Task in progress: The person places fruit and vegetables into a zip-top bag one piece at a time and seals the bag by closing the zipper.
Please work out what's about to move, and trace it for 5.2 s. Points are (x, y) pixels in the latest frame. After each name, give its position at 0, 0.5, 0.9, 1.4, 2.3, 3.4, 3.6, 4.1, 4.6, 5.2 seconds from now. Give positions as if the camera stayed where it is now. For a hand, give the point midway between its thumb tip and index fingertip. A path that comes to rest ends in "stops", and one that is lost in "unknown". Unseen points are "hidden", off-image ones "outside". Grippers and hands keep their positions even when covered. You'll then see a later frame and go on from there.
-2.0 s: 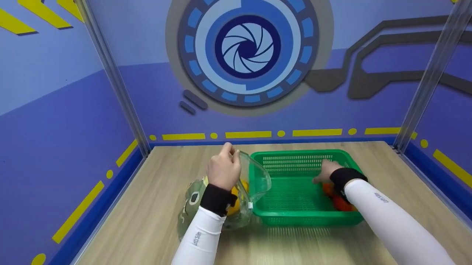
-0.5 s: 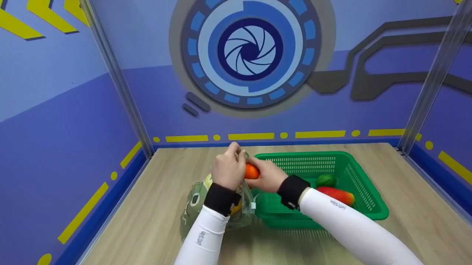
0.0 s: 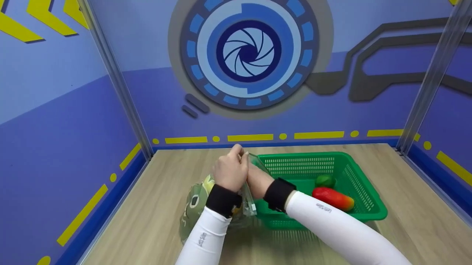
red and yellow mango: (333, 199) (333, 199) (333, 199) (333, 199) (329, 201) (263, 163) (256, 170) (249, 195) (252, 189) (252, 189)

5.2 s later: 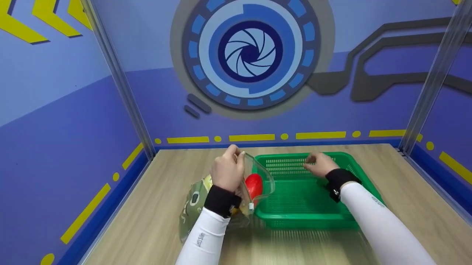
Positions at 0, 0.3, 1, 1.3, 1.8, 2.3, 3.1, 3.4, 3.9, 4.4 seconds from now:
clear zip-top bag with green cartoon print: (218, 200) (219, 200) (219, 201) (218, 201) (217, 201) (218, 200) (212, 181) stops
red and yellow mango: (252, 189) (252, 189) (252, 189) (252, 189) (253, 189) (253, 188) (215, 164) (215, 161) (214, 159) (212, 156)
green lime: hidden hidden hidden (255, 170) hidden hidden (193, 159) (193, 158) hidden hidden
left hand: (245, 157) (245, 157) (246, 158) (246, 157) (244, 157) (241, 155) (190, 129) (184, 129) (195, 163) (193, 165)
right hand: (306, 166) (317, 178) unknown

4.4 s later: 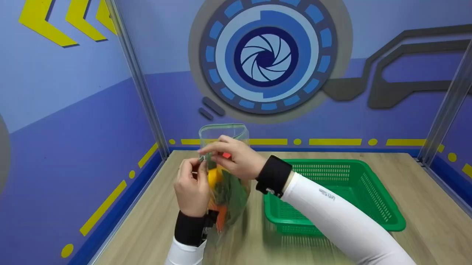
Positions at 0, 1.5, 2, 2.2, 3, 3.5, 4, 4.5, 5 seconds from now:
clear zip-top bag with green cartoon print: (226, 183) (228, 187) (229, 188) (229, 188) (227, 188) (216, 190) (228, 187) (227, 193) (227, 198)
red and yellow mango: (226, 158) (236, 166) (237, 168) (238, 168) (233, 165) (217, 151) (232, 152) (237, 160) hidden
green lime: hidden hidden hidden hidden hidden (206, 160) (222, 155) (228, 158) (228, 163)
left hand: (208, 165) (206, 170) (204, 174) (203, 174) (208, 170) (243, 155) unknown
right hand: (210, 158) (241, 141) (252, 138) (254, 137) (241, 178) (231, 173) (247, 168) (250, 172) (237, 184)

